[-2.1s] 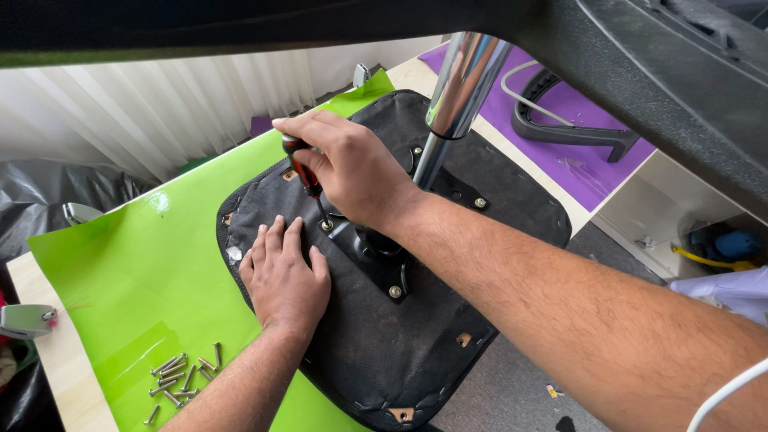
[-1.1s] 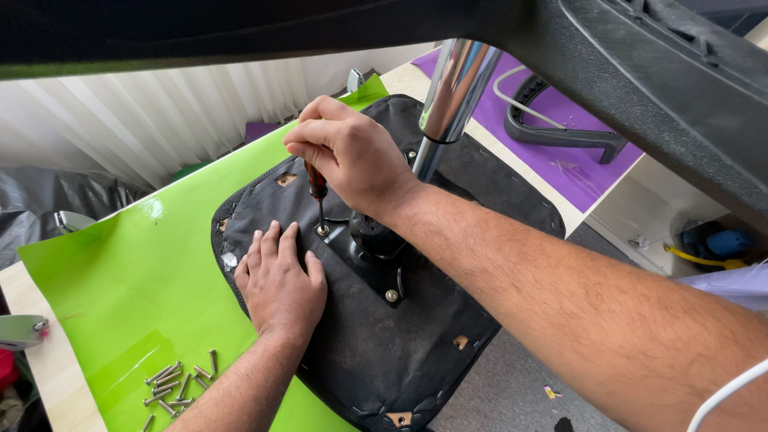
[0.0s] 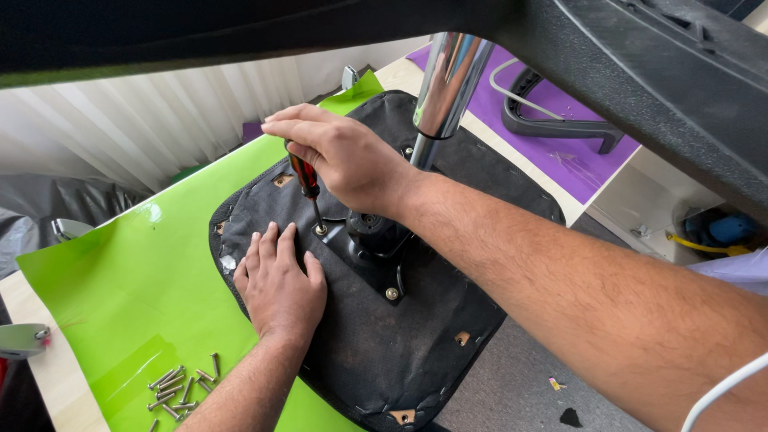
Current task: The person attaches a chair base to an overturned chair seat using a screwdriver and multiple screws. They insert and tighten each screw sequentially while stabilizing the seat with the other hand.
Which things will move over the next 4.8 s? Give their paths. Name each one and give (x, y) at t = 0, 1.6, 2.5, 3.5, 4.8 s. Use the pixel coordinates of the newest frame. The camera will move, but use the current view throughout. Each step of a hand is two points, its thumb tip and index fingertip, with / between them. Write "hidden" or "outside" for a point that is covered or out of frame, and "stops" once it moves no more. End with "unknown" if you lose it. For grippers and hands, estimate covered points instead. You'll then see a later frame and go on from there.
right hand: (290, 141)/(262, 124) (280, 156)/(301, 142) (299, 174)/(318, 148) (295, 176)/(302, 167) (299, 185)/(308, 170)

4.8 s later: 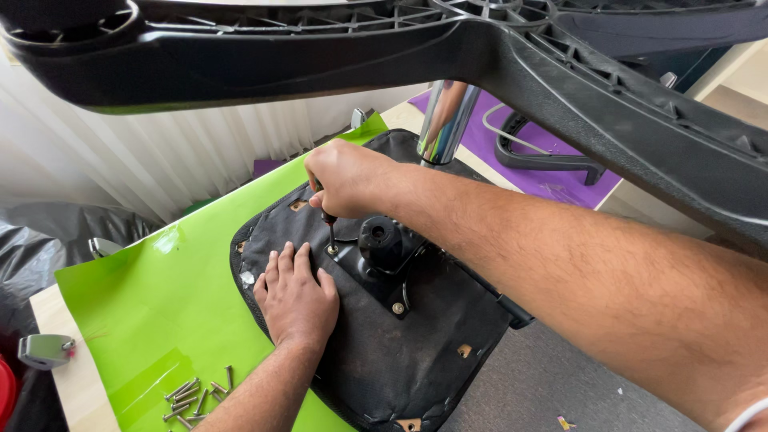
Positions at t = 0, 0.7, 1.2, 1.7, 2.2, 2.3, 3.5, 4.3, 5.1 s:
red and black screwdriver: (326, 211) (333, 213) (334, 204) (326, 215) (337, 209) (338, 208) (462, 219) (542, 171) (528, 152)
left hand: (321, 273)/(300, 245) (321, 272)/(300, 245) (321, 273)/(300, 246) (322, 273)/(300, 246) (321, 273)/(300, 246) (321, 274)/(300, 247) (328, 270)/(308, 239) (312, 262)/(288, 241) (313, 293)/(286, 287)
right hand: (316, 205)/(325, 192) (324, 182)/(336, 175) (333, 199)/(324, 182) (310, 195)/(328, 185) (335, 179)/(350, 175) (336, 179)/(352, 176) (491, 196)/(487, 209) (546, 155)/(544, 159) (534, 134)/(529, 135)

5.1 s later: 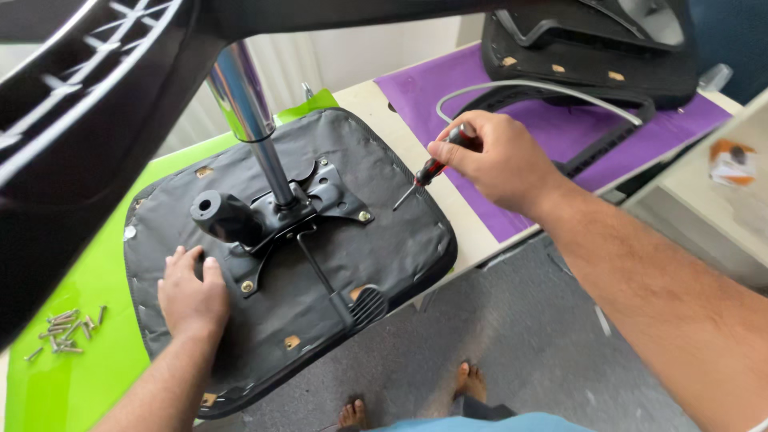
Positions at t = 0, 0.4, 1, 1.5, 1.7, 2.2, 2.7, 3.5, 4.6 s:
red and black screwdriver: (430, 170) (392, 189) (373, 193) (358, 187) (366, 191) (352, 186) (358, 185) (357, 184) (348, 176)
right hand: (434, 150)/(442, 152) (388, 172)/(404, 172) (369, 178)/(383, 178) (347, 163)/(352, 154) (346, 171)/(380, 158) (340, 158)/(326, 162) (355, 162)/(331, 134) (351, 158)/(341, 133) (349, 149)/(334, 130)

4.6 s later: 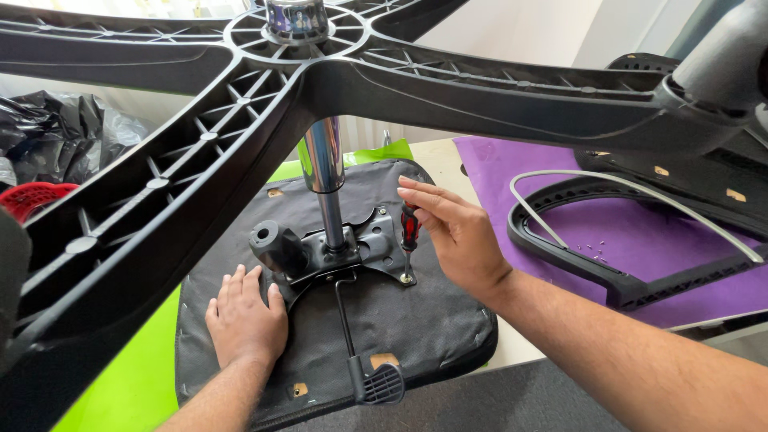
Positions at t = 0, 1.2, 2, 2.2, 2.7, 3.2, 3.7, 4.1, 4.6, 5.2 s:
red and black screwdriver: (409, 234) (408, 236) (404, 239) (410, 239) (412, 235) (408, 239) (412, 237) (410, 236) (394, 243) (388, 241)
right hand: (412, 209)/(400, 190) (400, 214)/(405, 204) (399, 220)/(399, 205) (401, 215)/(402, 194) (410, 210)/(398, 191) (400, 220)/(391, 197) (410, 212)/(399, 193) (413, 208)/(397, 192) (393, 220)/(371, 206) (382, 221)/(362, 208)

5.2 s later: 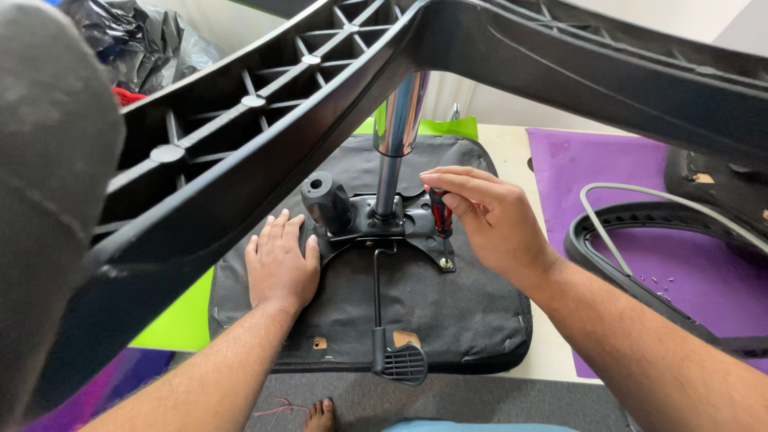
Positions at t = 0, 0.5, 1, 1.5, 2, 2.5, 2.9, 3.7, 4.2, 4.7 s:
red and black screwdriver: (443, 220) (434, 229) (460, 222) (480, 214) (473, 216) (465, 219) (460, 221) (464, 217) (475, 224) (480, 226)
right hand: (442, 197)/(424, 179) (426, 218)/(418, 196) (474, 201)/(473, 190) (501, 187)/(509, 177) (480, 193)/(497, 182) (472, 203)/(487, 185) (469, 201)/(483, 190) (464, 193)/(467, 173) (476, 215)/(488, 205) (491, 230)/(485, 220)

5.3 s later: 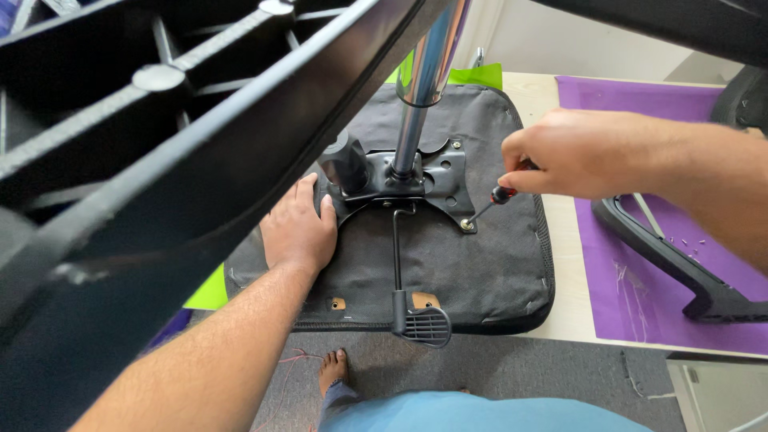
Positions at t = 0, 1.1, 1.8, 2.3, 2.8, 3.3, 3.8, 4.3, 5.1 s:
red and black screwdriver: (505, 192) (489, 187) (495, 184) (499, 181) (502, 183) (503, 180) (492, 179) (503, 177) (502, 183)
right hand: (506, 183)/(521, 178) (502, 186)/(484, 168) (485, 173)/(505, 163) (492, 165)/(503, 156) (498, 168)/(517, 164) (507, 173)/(523, 150) (485, 165)/(522, 149) (511, 172)/(512, 158) (509, 189)/(504, 166)

